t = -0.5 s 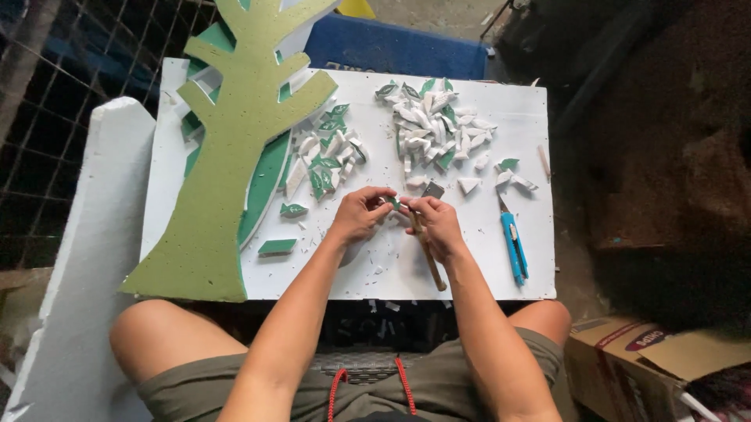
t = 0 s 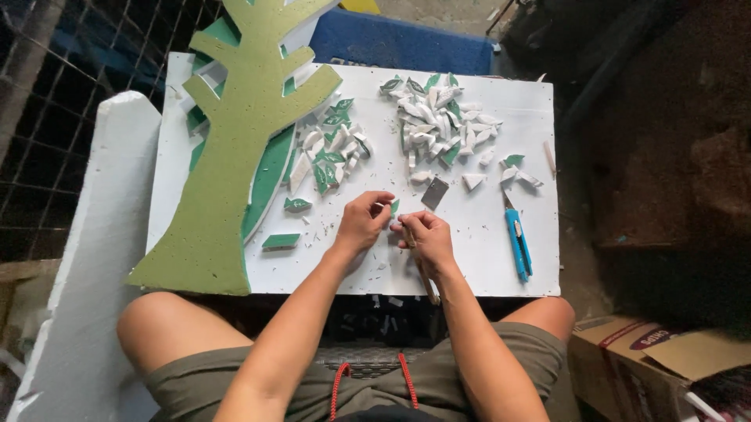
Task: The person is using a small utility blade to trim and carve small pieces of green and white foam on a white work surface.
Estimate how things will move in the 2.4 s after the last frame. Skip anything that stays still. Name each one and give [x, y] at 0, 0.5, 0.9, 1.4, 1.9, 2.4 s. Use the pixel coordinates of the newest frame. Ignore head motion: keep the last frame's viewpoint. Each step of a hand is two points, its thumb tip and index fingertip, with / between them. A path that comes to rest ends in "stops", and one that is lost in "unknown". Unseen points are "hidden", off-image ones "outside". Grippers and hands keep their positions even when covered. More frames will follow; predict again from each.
small green and white foam leaf: [394, 207] [398, 210] [400, 212] [399, 217] [393, 223] [396, 230]
left hand: [388, 208]/[393, 198] [397, 224]/[395, 205] [402, 225]/[398, 205] [401, 229]/[395, 213] [387, 227]/[396, 211] [390, 231]/[399, 220]

